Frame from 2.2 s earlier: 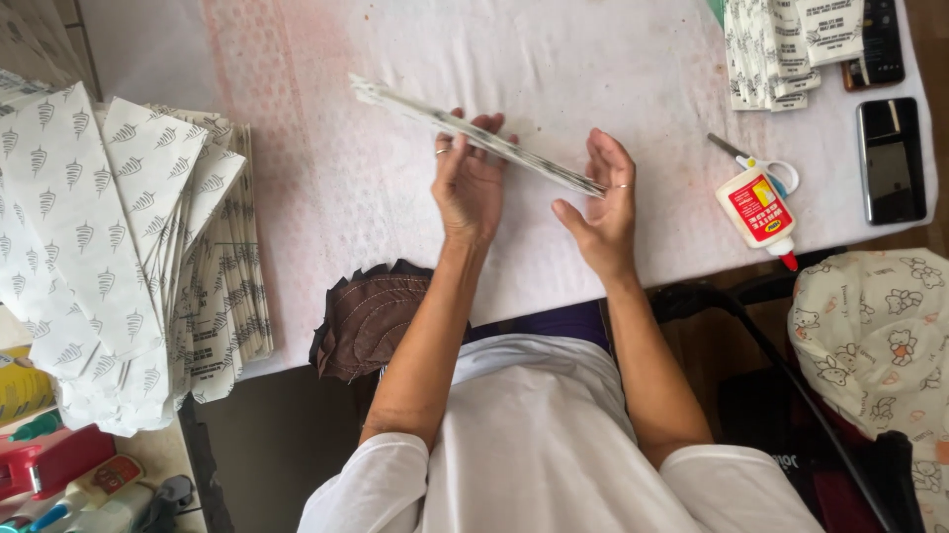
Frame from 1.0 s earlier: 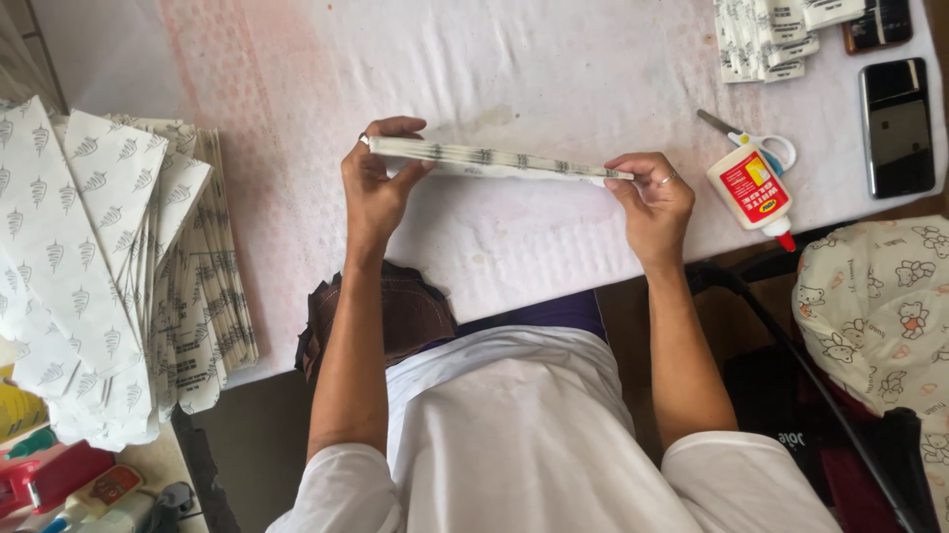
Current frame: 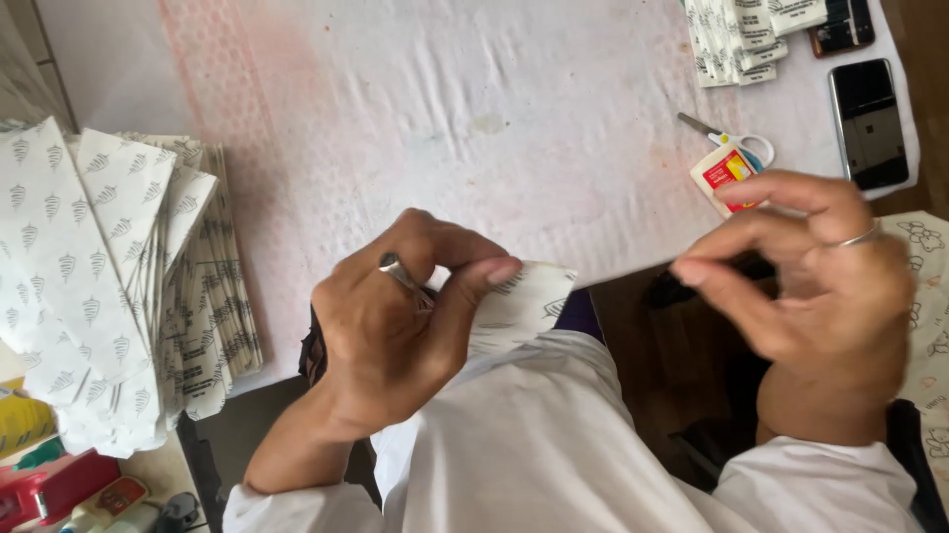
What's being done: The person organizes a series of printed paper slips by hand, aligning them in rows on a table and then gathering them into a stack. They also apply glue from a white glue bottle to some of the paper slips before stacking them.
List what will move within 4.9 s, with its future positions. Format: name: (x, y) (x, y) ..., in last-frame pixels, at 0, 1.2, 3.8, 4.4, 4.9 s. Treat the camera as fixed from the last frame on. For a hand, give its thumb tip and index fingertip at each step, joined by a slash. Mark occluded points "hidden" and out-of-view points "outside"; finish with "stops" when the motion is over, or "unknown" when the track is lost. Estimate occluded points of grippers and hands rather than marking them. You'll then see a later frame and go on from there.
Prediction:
bundle of printed paper slips: (512, 303) outside stops
tapered printed paper slip: hidden hidden (209, 106) (446, 80) (480, 69)
tapered printed paper slip: hidden hidden (154, 148) (341, 129) (341, 129)
left hand: (500, 250)/(485, 277) (282, 215)/(251, 203) (238, 246)/(257, 204) (440, 183)/(454, 149) (509, 201)/(509, 186)
right hand: (678, 267)/(740, 191) outside outside (742, 31)/outside (521, 206)/(517, 183)

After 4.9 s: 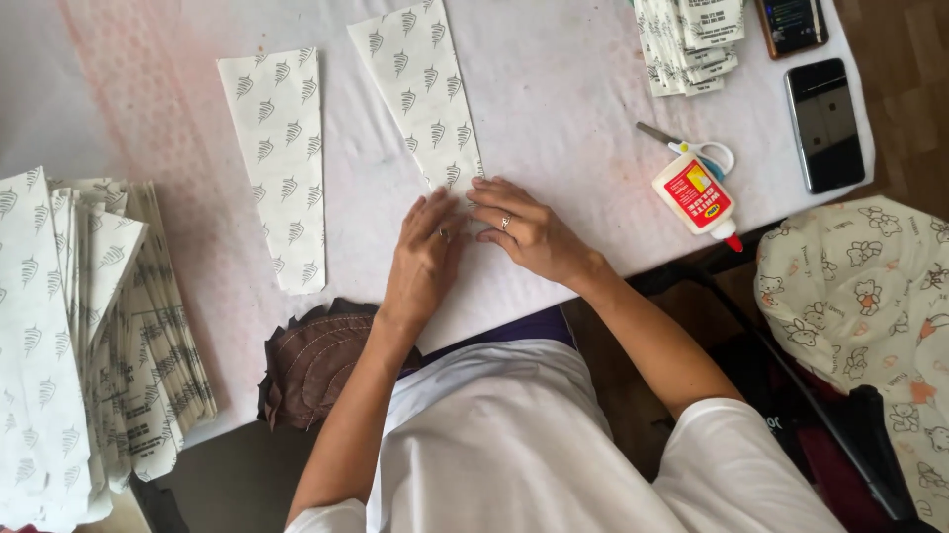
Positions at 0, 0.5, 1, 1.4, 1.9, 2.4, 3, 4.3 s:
tapered printed paper slip: (420, 96) (420, 98) (421, 101) (427, 97) (522, 50) (531, 40) (532, 43) (538, 52)
tapered printed paper slip: (282, 163) (282, 163) (282, 163) (282, 163) (282, 163) (282, 163) (314, 140) (418, 93)
left hand: (463, 229)/(461, 213) (473, 230)/(470, 225) (465, 226)/(464, 219) (470, 214)/(471, 180) (542, 169)/(550, 133) (541, 158)/(544, 125) (333, 204)/(326, 176) (561, 149)/(549, 117)
right hand: (474, 236)/(468, 212) (474, 224)/(485, 221) (480, 216)/(483, 217) (748, 28)/outside outside outside (535, 189)/(527, 166) unknown

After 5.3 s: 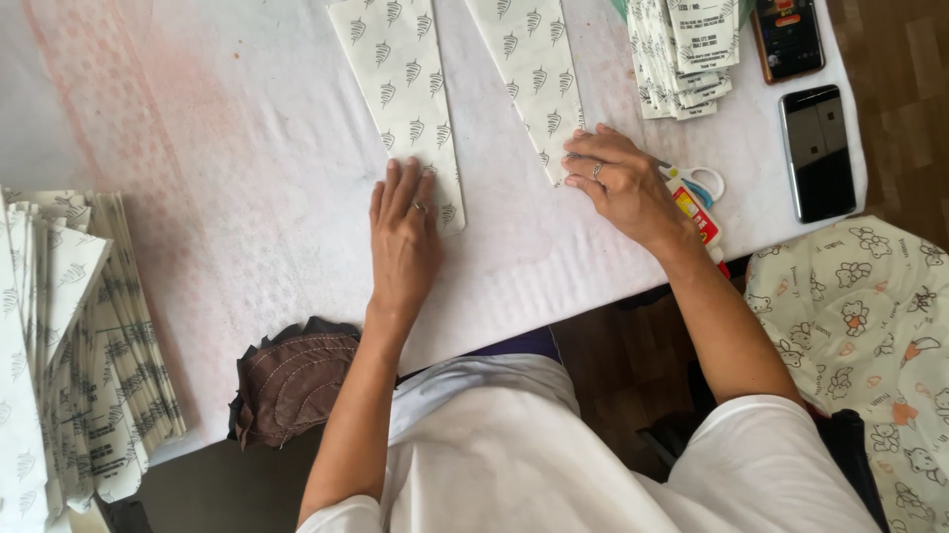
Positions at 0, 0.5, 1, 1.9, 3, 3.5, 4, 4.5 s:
tapered printed paper slip: (537, 74) (540, 75) (540, 75) (540, 75) (541, 82) (551, 76) (553, 75) (543, 47)
tapered printed paper slip: (403, 104) (450, 83) (447, 87) (460, 93) (461, 90) (478, 85) (474, 101) (461, 99)
left hand: (429, 201)/(431, 177) (486, 194)/(480, 174) (485, 209)/(482, 191) (495, 198)/(488, 194) (475, 190)/(480, 160) (487, 181)/(497, 154) (397, 214)/(385, 183) (53, 386)/outside
right hand: (565, 178)/(562, 165) (812, 78)/(804, 38) (826, 60)/(796, 21) (549, 180)/(549, 166) (558, 165)/(549, 147) (564, 160)/(570, 128) (637, 36)/(649, 14) (511, 165)/(500, 119)

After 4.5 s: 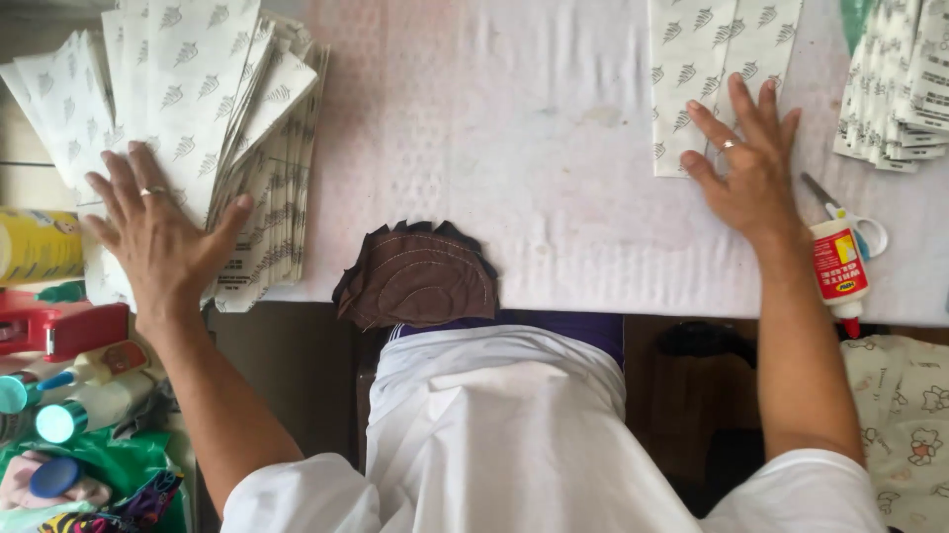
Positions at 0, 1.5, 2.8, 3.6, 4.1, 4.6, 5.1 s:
tapered printed paper slip: (759, 52) (756, 73) (747, 102) stops
tapered printed paper slip: (688, 67) (687, 75) (685, 94) stops
tapered printed paper slip: hidden (614, 67) (626, 85) stops
tapered printed paper slip: hidden (535, 71) (537, 88) (537, 88) (559, 72) (565, 84) (566, 86)
left hand: (236, 192)/(115, 144) (615, 153)/(610, 95) (609, 169)/(611, 162) (591, 164)/(617, 142) (539, 156)/(573, 106) (558, 185)/(561, 166) (559, 177)/(563, 166)
right hand: (689, 151)/(698, 104) (668, 153)/(681, 104) (628, 169)/(636, 167) (664, 176)/(673, 144) (614, 169)/(612, 146) (593, 179)/(599, 156) (581, 179)/(585, 173)

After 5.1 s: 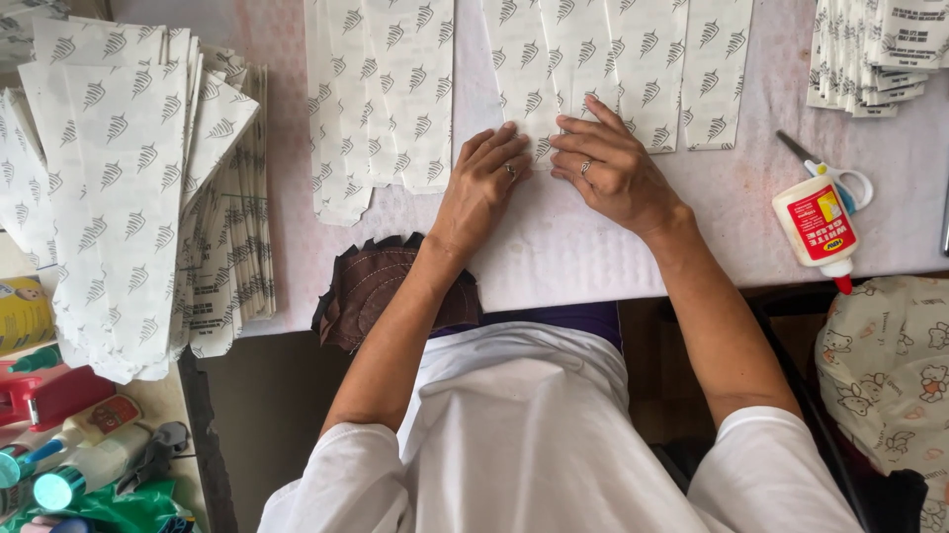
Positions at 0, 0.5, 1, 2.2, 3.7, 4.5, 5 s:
tapered printed paper slip: (420, 89) (420, 89) (415, 78) (468, 84) (468, 91) stops
tapered printed paper slip: (377, 92) (377, 92) (377, 92) (377, 92) (398, 97) (393, 104) (388, 100)
left hand: (527, 166)/(530, 155) (526, 153)/(525, 152) (418, 171)/(449, 119) (479, 177)/(473, 168) (433, 157)/(436, 116) (432, 185)/(429, 153) (425, 183)/(419, 167)
right hand: (550, 167)/(552, 161) (542, 157)/(553, 155) (545, 158)/(544, 144) (492, 174)/(495, 166) (505, 162)/(472, 156) (461, 172)/(445, 150) (433, 178)/(439, 172)

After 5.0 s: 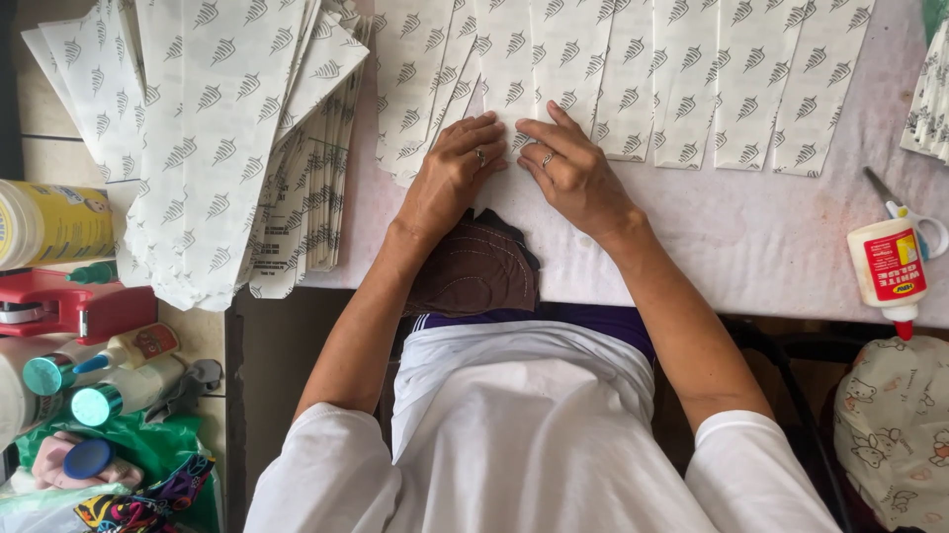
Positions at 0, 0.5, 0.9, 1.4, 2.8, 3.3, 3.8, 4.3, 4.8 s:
tapered printed paper slip: (460, 89) (460, 89) (460, 89) (442, 106) (446, 86) (447, 89) (440, 94) stops
left hand: (510, 161)/(506, 144) (504, 148)/(505, 145) (493, 143)/(503, 136) (414, 133)/(419, 106) (441, 156)/(448, 130) (430, 160)/(432, 143) (432, 164)/(435, 145) (444, 167)/(438, 152) (444, 158)/(437, 150)
right hand: (518, 157)/(525, 152) (523, 144)/(535, 160) (514, 145)/(525, 141) (473, 166)/(446, 148) (471, 167)/(460, 132) (530, 238)/(539, 220) (559, 204)/(547, 196) (463, 165)/(468, 155) (464, 148)/(474, 154)

